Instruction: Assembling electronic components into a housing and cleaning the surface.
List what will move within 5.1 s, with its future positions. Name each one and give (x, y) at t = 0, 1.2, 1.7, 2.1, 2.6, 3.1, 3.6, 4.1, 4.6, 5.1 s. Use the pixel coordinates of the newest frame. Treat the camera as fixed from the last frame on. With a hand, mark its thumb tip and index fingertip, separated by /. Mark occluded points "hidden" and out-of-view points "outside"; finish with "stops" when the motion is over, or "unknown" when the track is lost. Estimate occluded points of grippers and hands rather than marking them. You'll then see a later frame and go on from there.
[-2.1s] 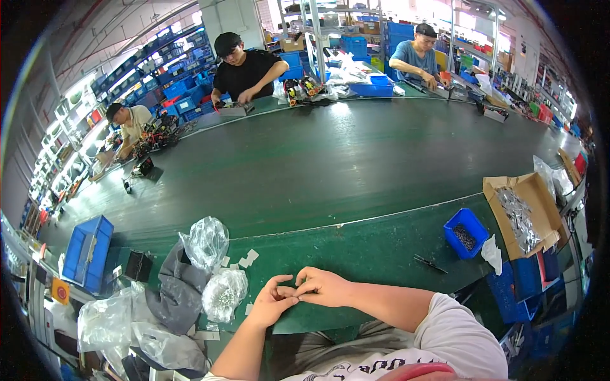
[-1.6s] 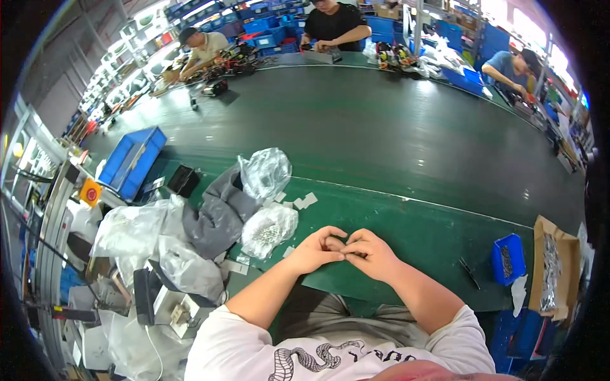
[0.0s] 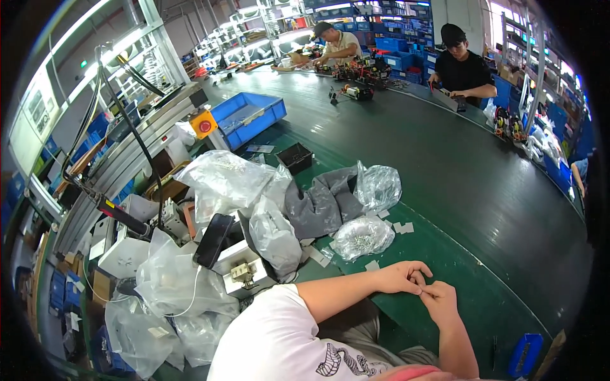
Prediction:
open black inverter housing with circuit board and fan panel: (450, 100) (450, 100) (450, 100) (450, 100) (417, 153) (431, 158) (459, 199) (439, 313) (428, 320) (420, 333)
left hand: (418, 293)/(430, 278) (417, 290)/(424, 279) (414, 265)/(415, 265) (393, 144)/(387, 146) (411, 142)/(406, 147) (426, 165)/(425, 155) (458, 225)/(453, 210) (425, 340)/(427, 328) (384, 252)/(391, 249) (402, 314)/(417, 253)
right hand: (420, 295)/(420, 288) (420, 292)/(418, 285) (423, 281)/(422, 276) (420, 283)/(419, 281) (413, 285)/(409, 284) (414, 288)/(412, 286) (413, 289)/(412, 283) (400, 363)/(406, 355) (449, 334)/(451, 327) (442, 351)/(452, 338)

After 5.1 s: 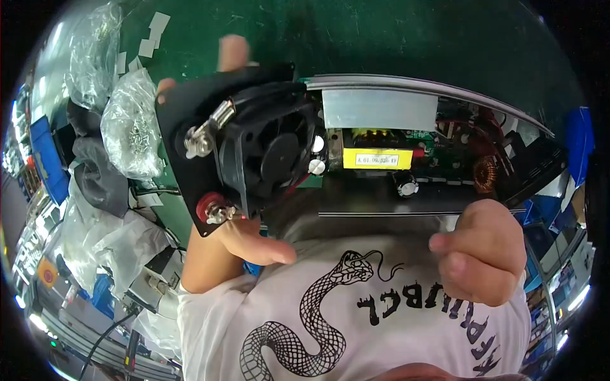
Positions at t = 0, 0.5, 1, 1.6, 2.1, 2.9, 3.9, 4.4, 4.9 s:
open black inverter housing with circuit board and fan panel: (386, 148) (382, 149) (381, 166) (404, 167) (411, 167) (396, 172) (404, 159) (392, 133) (400, 117)
left hand: (274, 268)/(177, 68) (271, 241)/(179, 67) (298, 272)/(158, 111) (318, 206)/(246, 128) (320, 221)/(309, 141) (349, 245)/(214, 254) (317, 210)/(304, 150) (302, 195)/(311, 130) (317, 196)/(374, 115)
right hand: (447, 253)/(460, 269) (429, 216)/(427, 214) (433, 188)/(435, 183) (431, 184)/(429, 180) (424, 192)/(421, 184) (464, 239)/(486, 251) (419, 177)/(420, 167) (397, 161)/(411, 155) (382, 169)/(393, 149)

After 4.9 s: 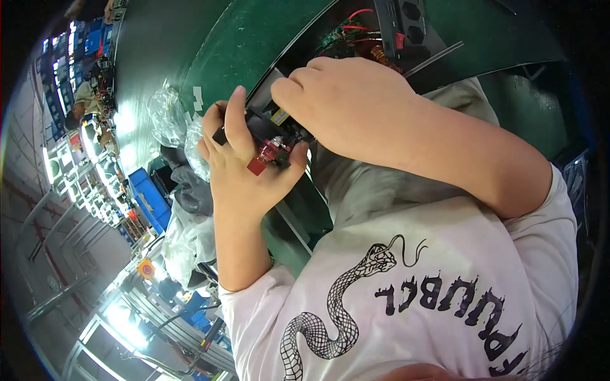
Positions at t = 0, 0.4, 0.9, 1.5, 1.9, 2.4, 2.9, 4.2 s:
open black inverter housing with circuit board and fan panel: (334, 76) (333, 82) (320, 96) (328, 85) (329, 80) (336, 82) (315, 96) (293, 101)
left hand: (293, 149)/(247, 89) (299, 162)/(238, 104) (251, 192)/(231, 144) (314, 171)/(258, 119) (312, 173)/(276, 115) (321, 173)/(286, 119) (316, 195)/(235, 172) (324, 172)/(225, 120)
right hand: (314, 112)/(304, 96) (321, 115)/(311, 101) (326, 133)/(322, 123) (328, 135)/(324, 128) (331, 136)/(315, 119) (335, 135)/(307, 121) (326, 134)/(318, 126) (322, 102)/(308, 96)

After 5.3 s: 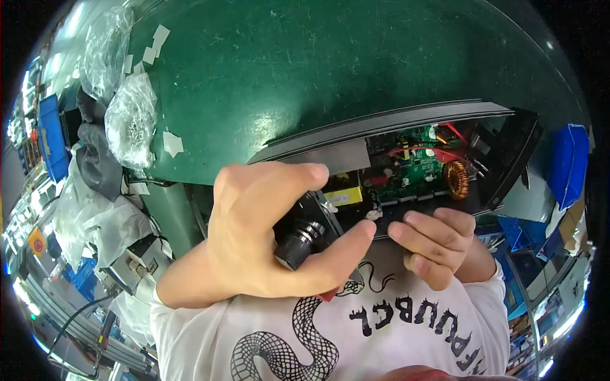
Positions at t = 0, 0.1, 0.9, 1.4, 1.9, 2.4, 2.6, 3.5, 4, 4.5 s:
open black inverter housing with circuit board and fan panel: (391, 176) (398, 176) (401, 174) (400, 178) (400, 177) (392, 173) (385, 173) (380, 175) stops
left hand: (346, 232)/(363, 223) (347, 226)/(372, 229) (311, 249)/(326, 217) (310, 236)/(310, 181) (296, 235)/(278, 171) (288, 233)/(296, 192) (281, 223)/(276, 173) (278, 215)/(292, 207) (285, 220)/(289, 208) (289, 227)/(281, 208)
right hand: (408, 256)/(416, 258) (408, 259)/(417, 260) (443, 237)/(452, 243) (452, 226)/(465, 224) (454, 230)/(466, 228) (476, 237)/(486, 220) (457, 224)/(478, 230) (445, 218)/(467, 230) stops

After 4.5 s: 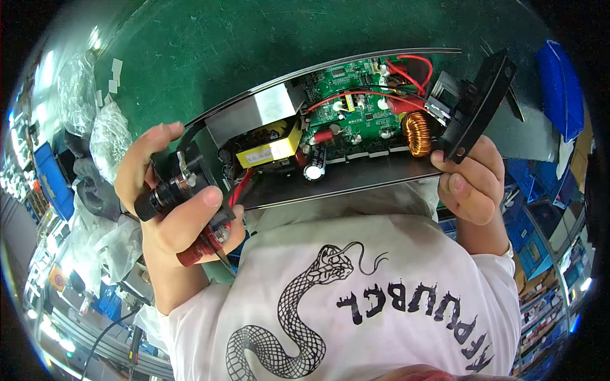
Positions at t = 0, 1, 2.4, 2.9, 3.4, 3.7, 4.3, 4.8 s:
open black inverter housing with circuit board and fan panel: (322, 135) (311, 122) (311, 122) (311, 122) (310, 117) (311, 118) (314, 129) (317, 110)
left hand: (250, 207)/(217, 188) (338, 255)/(358, 258) (351, 158)/(346, 158) (344, 173)/(343, 174) (338, 165)/(347, 155) (338, 176)/(346, 171) (335, 184)/(351, 184) (349, 166)/(349, 156)
right hand: (425, 172)/(451, 178) (379, 235)/(361, 230) (393, 148)/(383, 135) (395, 149)/(391, 141) (402, 140)/(413, 135) (405, 147)/(416, 143) (408, 154)/(420, 155) (401, 153)/(387, 129)

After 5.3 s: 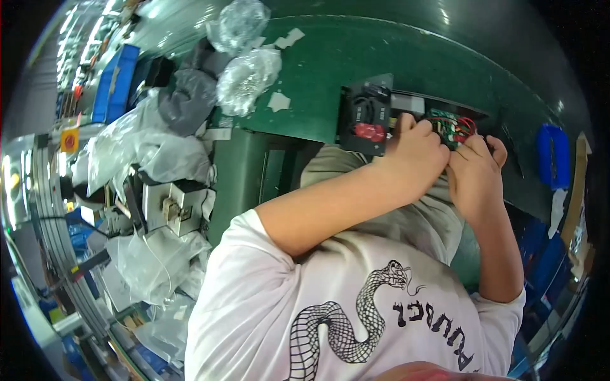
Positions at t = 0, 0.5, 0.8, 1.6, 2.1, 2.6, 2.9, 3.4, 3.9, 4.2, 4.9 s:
open black inverter housing with circuit board and fan panel: (417, 122) (418, 108) stops
small silver screw: hidden hidden hidden hidden hidden (364, 184) (368, 189) (400, 148) (395, 139) hidden hidden
left hand: (430, 164)/(431, 160) (406, 201)/(405, 192) (248, 87)/(244, 84) (244, 87)/(241, 86) (246, 85)/(238, 85) (363, 176)/(366, 185) (367, 182)/(370, 188) (365, 195)/(359, 163) (353, 189)/(348, 162) (306, 141)/(355, 152) (288, 139)/(341, 142)
right hand: (453, 168)/(453, 166) (461, 173)/(461, 149) (429, 209)/(429, 191) (427, 201)/(430, 193) (418, 208)/(420, 201) (369, 199)/(368, 191) (373, 197)/(374, 190) (402, 158)/(404, 153) (397, 149)/(400, 146) (393, 148)/(402, 154) (402, 144)/(402, 128)

